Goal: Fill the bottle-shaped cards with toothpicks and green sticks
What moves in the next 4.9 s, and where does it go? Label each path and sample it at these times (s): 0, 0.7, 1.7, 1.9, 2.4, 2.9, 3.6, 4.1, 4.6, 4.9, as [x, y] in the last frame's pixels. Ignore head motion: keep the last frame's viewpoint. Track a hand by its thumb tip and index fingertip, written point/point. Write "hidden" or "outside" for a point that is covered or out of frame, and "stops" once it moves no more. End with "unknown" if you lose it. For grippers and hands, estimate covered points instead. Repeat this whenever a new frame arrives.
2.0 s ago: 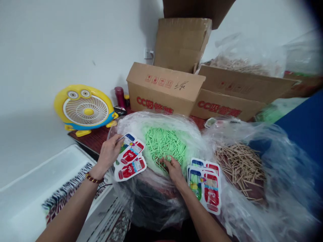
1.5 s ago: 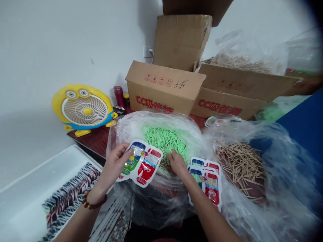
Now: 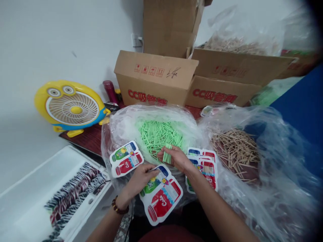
bottle-shaped cola card pouch: [160, 194] [166, 178] [165, 189] [165, 196] [166, 195] [174, 197] [179, 188] [183, 170] [196, 168] [200, 171]
bunch of green sticks: [168, 154] [167, 150] [176, 153] [178, 155] [169, 163] [189, 157] [179, 160] [175, 166] [185, 161] [190, 161]
left hand: [160, 172]/[160, 178] [166, 160]/[166, 165] [161, 168]/[160, 174] [163, 171]/[161, 176] [165, 172]/[157, 177] [166, 173]/[162, 182] [170, 167]/[168, 171] [172, 162]/[175, 164] [191, 167]/[191, 161] [197, 167]/[195, 164]
right hand: [164, 148]/[164, 150] [164, 148]/[163, 153] [175, 145]/[173, 147] [177, 148]/[175, 150] [167, 165]/[168, 169] [191, 150]/[184, 149] [182, 162]/[173, 152] [192, 167]/[192, 171] [203, 158]/[204, 162] [210, 160]/[208, 161]

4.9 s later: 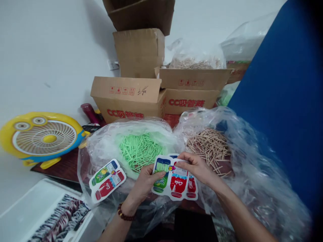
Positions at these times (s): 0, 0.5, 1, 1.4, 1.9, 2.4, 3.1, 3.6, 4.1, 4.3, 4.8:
bottle-shaped cola card pouch: [171, 177] [180, 180] [184, 188] [186, 193] [188, 187] [183, 189] [180, 188] [179, 192] [179, 194] stops
bunch of green sticks: [161, 169] [170, 172] [175, 177] [177, 183] [181, 180] [175, 178] [170, 177] [170, 180] stops
bunch of tan toothpicks: hidden hidden hidden hidden hidden hidden hidden hidden [218, 159] [219, 159] [225, 158]
left hand: [167, 173]/[168, 170] [179, 179]/[177, 173] [189, 181]/[183, 173] [188, 185]/[185, 185] [191, 182]/[188, 185] [187, 179]/[183, 181] [183, 178]/[178, 177] [181, 181]/[179, 181] [182, 184]/[179, 183] stops
right hand: [177, 164]/[178, 165] [188, 168]/[189, 170] [192, 174]/[194, 179] [192, 180]/[196, 186] [196, 175]/[198, 181] [227, 146]/[221, 145] [222, 145]/[220, 146] [215, 153]/[218, 158] [214, 158]/[212, 159] [215, 159]/[212, 159] [222, 156]/[223, 161]

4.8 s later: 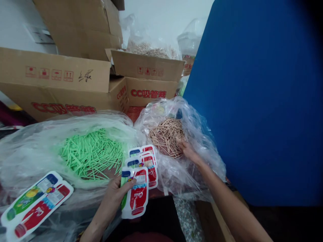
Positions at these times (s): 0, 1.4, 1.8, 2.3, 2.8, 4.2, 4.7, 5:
bottle-shaped cola card pouch: [135, 192] [144, 194] [138, 197] [132, 190] [124, 181] [135, 173] [131, 182] [120, 188]
bunch of green sticks: [125, 182] [136, 183] [135, 183] [131, 177] [128, 172] [132, 166] [137, 170] [135, 171]
bunch of tan toothpicks: [181, 143] [175, 149] [156, 161] [149, 169] [146, 170] [150, 161] hidden hidden
left hand: [137, 180]/[137, 179] [146, 183]/[149, 183] [145, 186]/[146, 185] [143, 178]/[144, 175] [139, 170]/[139, 166] [131, 170]/[126, 159] [135, 183]/[131, 165] [91, 187]/[88, 174]
right hand: [178, 143]/[179, 147] [176, 148]/[175, 146] [156, 158]/[154, 157] [151, 161]/[148, 150] [142, 177]/[141, 166] [148, 168]/[148, 165] [149, 169]/[152, 161] [137, 170]/[138, 166]

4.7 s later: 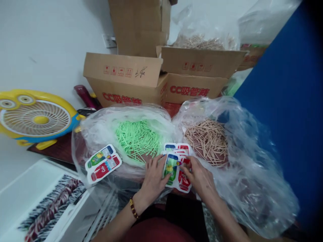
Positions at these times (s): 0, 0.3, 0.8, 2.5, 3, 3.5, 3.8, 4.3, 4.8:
bottle-shaped cola card pouch: [103, 163] [103, 163] [104, 163] [96, 157] [94, 154] [98, 156] [105, 165] [120, 184] [120, 189]
bunch of green sticks: hidden hidden hidden hidden [134, 149] [134, 152] [143, 143] [143, 145] hidden
left hand: [169, 174]/[168, 156] [135, 164]/[134, 153] [105, 157]/[102, 150] [91, 145]/[92, 145] [87, 143]/[88, 142] [91, 143]/[93, 145] [101, 150]/[101, 153] [117, 164]/[113, 172] [117, 170]/[113, 177]
right hand: [184, 166]/[186, 159] [172, 163]/[172, 159] [139, 151]/[138, 145] [135, 146]/[135, 144] [131, 150]/[131, 152] [132, 154]/[132, 157] [139, 140]/[142, 139] [141, 145]/[141, 148] [142, 147]/[138, 146]

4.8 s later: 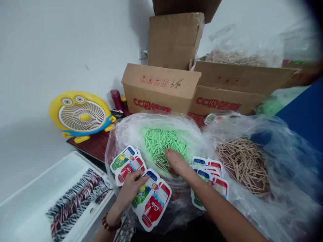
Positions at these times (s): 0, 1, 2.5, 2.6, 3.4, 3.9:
bottle-shaped cola card pouch: [151, 198] [173, 204] [180, 180] [186, 182] [205, 187] [218, 202]
bunch of green sticks: hidden hidden [173, 175] [176, 174] [194, 175] [206, 186]
left hand: [150, 176]/[144, 183] [163, 178]/[157, 189] [171, 167]/[173, 168] [178, 174]/[179, 169] [206, 183]/[203, 179] [223, 192]/[217, 183]

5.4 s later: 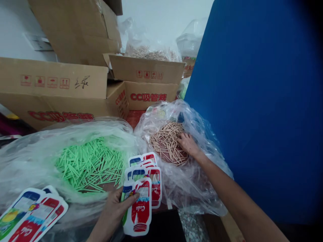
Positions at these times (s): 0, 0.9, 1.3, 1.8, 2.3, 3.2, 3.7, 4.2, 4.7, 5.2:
bottle-shaped cola card pouch: [137, 206] [133, 214] [138, 214] [138, 214] [144, 215] [149, 215] [145, 204] [139, 199] [136, 200] [134, 207]
bunch of green sticks: [126, 196] [121, 203] [127, 202] [126, 203] [132, 200] [136, 198] [132, 192] [127, 190] [122, 192] [122, 199]
bunch of tan toothpicks: hidden hidden [183, 146] [179, 152] [185, 148] [160, 173] [151, 182] [146, 184] [143, 186] [142, 192]
left hand: [141, 193]/[140, 192] [137, 200]/[136, 197] [141, 200]/[140, 196] [141, 201]/[140, 197] [147, 201]/[146, 198] [149, 201]/[150, 198] [147, 191]/[148, 186] [140, 189]/[140, 183] [139, 196]/[139, 182] [140, 199]/[143, 189]
right hand: [181, 142]/[177, 141] [176, 144]/[179, 148] [179, 149]/[178, 153] [176, 153]/[176, 154] [185, 143]/[185, 143] [161, 167]/[159, 166] [154, 175]/[149, 165] [145, 196]/[142, 182] [143, 194]/[143, 187] [169, 159]/[167, 161]

